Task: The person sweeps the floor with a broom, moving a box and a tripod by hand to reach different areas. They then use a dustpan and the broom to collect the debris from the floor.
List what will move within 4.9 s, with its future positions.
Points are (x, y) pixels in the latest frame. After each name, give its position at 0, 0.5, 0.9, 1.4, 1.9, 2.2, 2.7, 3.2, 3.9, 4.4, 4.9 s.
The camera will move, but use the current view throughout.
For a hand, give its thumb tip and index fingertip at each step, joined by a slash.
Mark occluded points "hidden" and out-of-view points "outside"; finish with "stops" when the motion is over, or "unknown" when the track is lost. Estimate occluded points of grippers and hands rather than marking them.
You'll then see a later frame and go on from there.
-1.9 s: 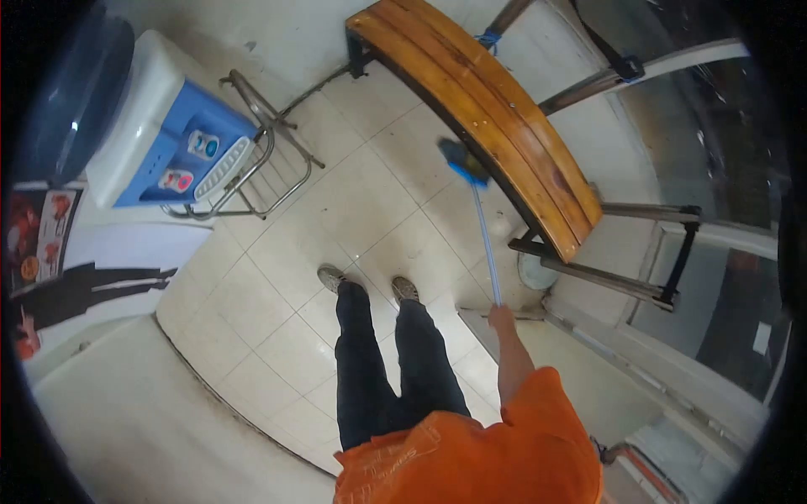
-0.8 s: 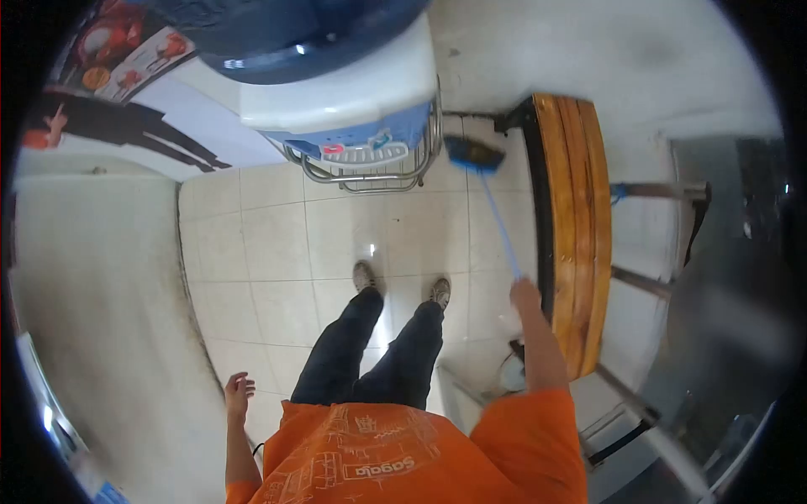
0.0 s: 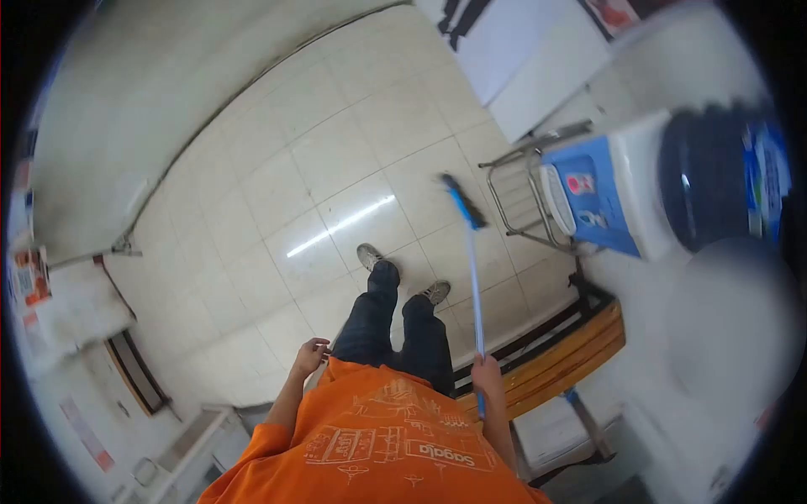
blue broom: (474, 277) (294, 194) (452, 131) (299, 74) (309, 77) (197, 97) outside (173, 103) (147, 165) (203, 122) (169, 134)
left hand: (324, 347)/(328, 344) (277, 339)/(282, 336) (283, 272)/(290, 272) (265, 232)/(271, 232) (222, 198)/(230, 198) (220, 214)/(226, 216) (220, 137)/(226, 137) (285, 92)/(291, 95) (252, 32)/(257, 33) (223, 14)/(225, 16) (243, 17)/(253, 16)
right hand: (477, 353)/(480, 358) (334, 237)/(339, 248) (452, 190)/(452, 196) (332, 95)/(336, 95) (322, 99)/(326, 100) (224, 89)/(225, 87) outside (187, 93)/(186, 89) (145, 114)/(149, 116) (185, 104)/(189, 102) (159, 103)/(157, 102)

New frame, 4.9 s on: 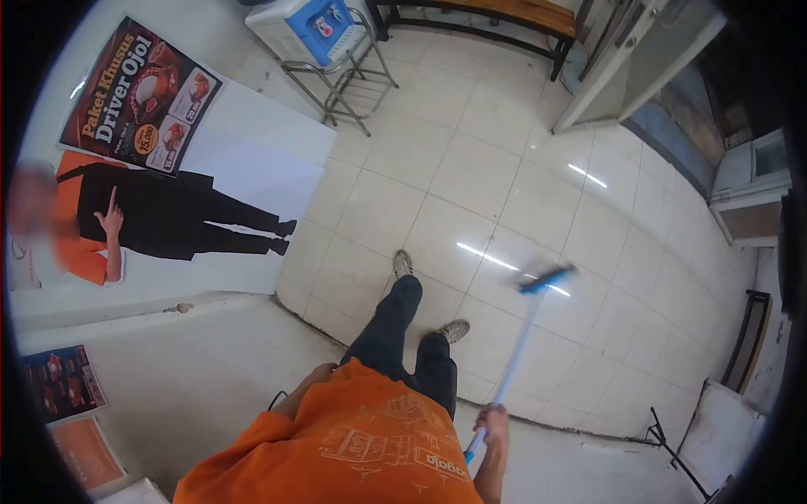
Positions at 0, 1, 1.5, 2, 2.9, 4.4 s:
blue broom: (517, 353) (534, 222) (494, 107) (560, 108) (536, 62) (571, 37)
left hand: (341, 373)/(338, 367) (322, 279)/(325, 277) (374, 123)/(377, 127) (392, 117)/(391, 121) (418, 19)/(418, 24) outside
right hand: (488, 404)/(488, 407) (508, 254)/(507, 256) (509, 128)/(504, 135) (543, 121)/(543, 124) (531, 74)/(526, 74) (556, 37)/(549, 36)

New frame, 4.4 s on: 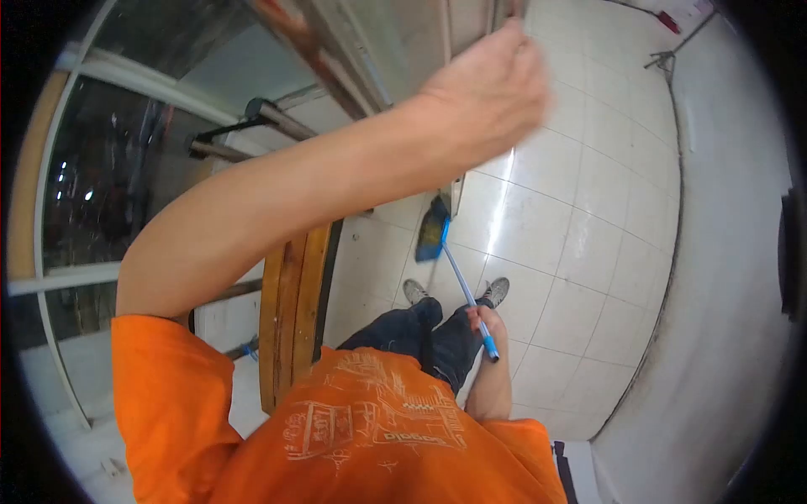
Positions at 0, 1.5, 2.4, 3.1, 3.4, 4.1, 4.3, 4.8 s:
blue broom: (456, 271) (589, 120) (666, 141) (671, 166) (662, 81) (682, 89) (685, 64) (689, 72)
left hand: (497, 114)/(504, 100) (538, 151)/(536, 154) (618, 155)/(614, 157) (613, 99)/(610, 103) (620, 94)/(617, 99) (656, 92)/(652, 94) (661, 67)/(660, 71) (651, 46)/(650, 48)
right hand: (481, 306)/(475, 312) (584, 148)/(586, 152) (663, 166)/(666, 168) (661, 174)/(663, 173) (670, 105)/(668, 105) (682, 96)/(686, 98) (692, 78)/(695, 82) (689, 77)/(693, 77)

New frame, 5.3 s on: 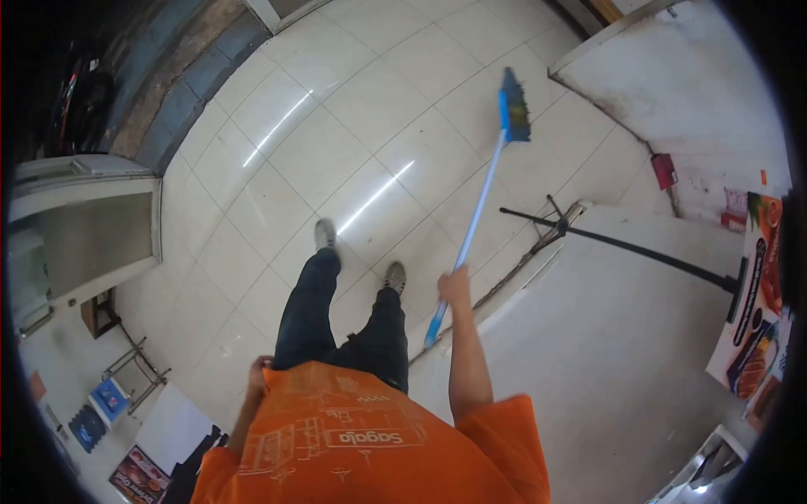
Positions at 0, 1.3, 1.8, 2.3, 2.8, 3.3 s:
blue broom: (480, 205) (212, 321) (220, 293) (195, 242) (136, 223) (200, 198)
left hand: (265, 359)/(269, 358) (222, 395)/(226, 391) (243, 421)/(248, 421) (169, 347)/(173, 344) (135, 329)/(139, 329) (110, 277)/(114, 275)
right hand: (445, 275)/(456, 272) (237, 359)/(240, 362) (238, 314)/(243, 316) (203, 285)/(200, 287) (147, 237)/(148, 238) (193, 234)/(192, 240)

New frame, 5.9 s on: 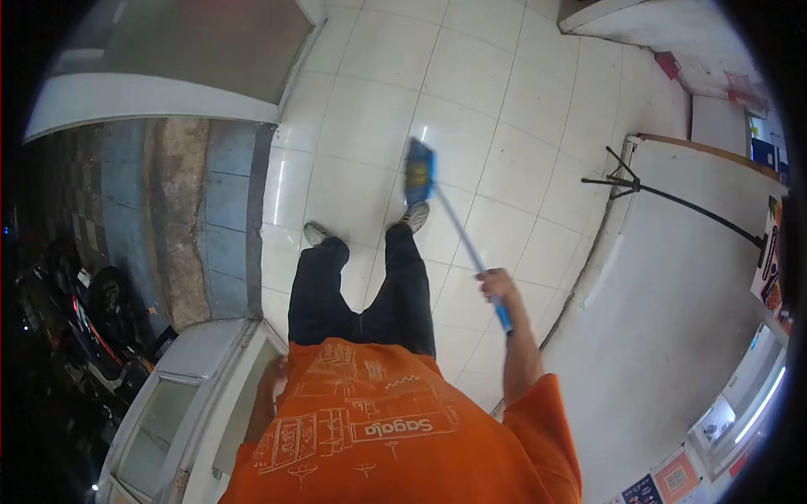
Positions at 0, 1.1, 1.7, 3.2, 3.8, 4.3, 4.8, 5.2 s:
blue broom: (459, 229) (446, 98) outside outside outside outside outside outside
left hand: (283, 357)/(286, 355) (257, 204)/(262, 199) (289, 103)/(295, 101) outside outside outside outside outside
right hand: (475, 280)/(471, 275) (476, 140)/(478, 146) (433, 17)/(439, 22) outside outside outside outside outside

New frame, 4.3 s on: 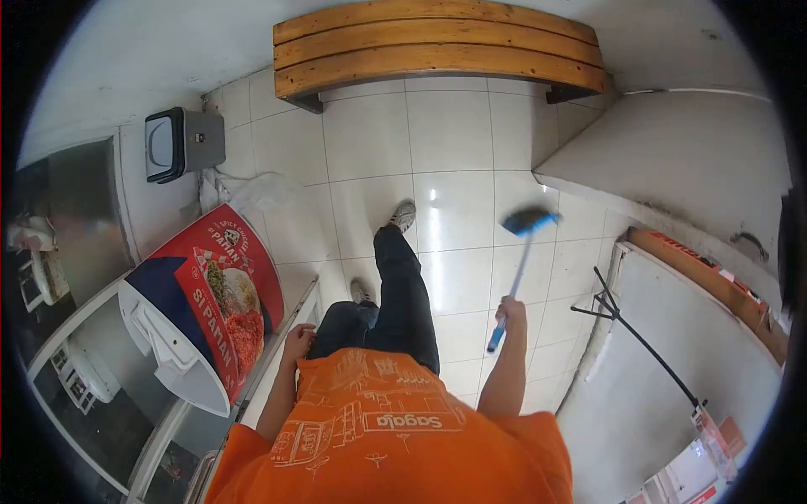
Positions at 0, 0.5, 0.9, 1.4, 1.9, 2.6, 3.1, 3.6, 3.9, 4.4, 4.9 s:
blue broom: (518, 275) (341, 343) (441, 341) (517, 321) (596, 359) (584, 327) (593, 363) (565, 404) (574, 404) (633, 326) (609, 372)
black tripod sign stand: (658, 357) (658, 357) (658, 357) (658, 357) (658, 357) (658, 357) (658, 357) (669, 359) (681, 355) (709, 344) (720, 328)
left hand: (309, 330)/(313, 326) (315, 368)/(317, 365) (306, 377)/(308, 373) (550, 320)/(556, 315) (700, 258)/(701, 252) (637, 289)/(633, 279) (651, 268)/(648, 260) (670, 384)/(673, 377) (680, 378)/(679, 377) (716, 359)/(715, 357) (723, 346)/(724, 343)
right hand: (500, 300)/(498, 302) (369, 385)/(370, 391) (449, 376)/(450, 379) (515, 361)/(509, 360) (570, 388)/(563, 388) (575, 329)/(572, 331) (578, 373)/(575, 373) (559, 402)/(557, 401) (571, 403)/(566, 402) (621, 337)/(618, 336) (602, 375)/(599, 376)

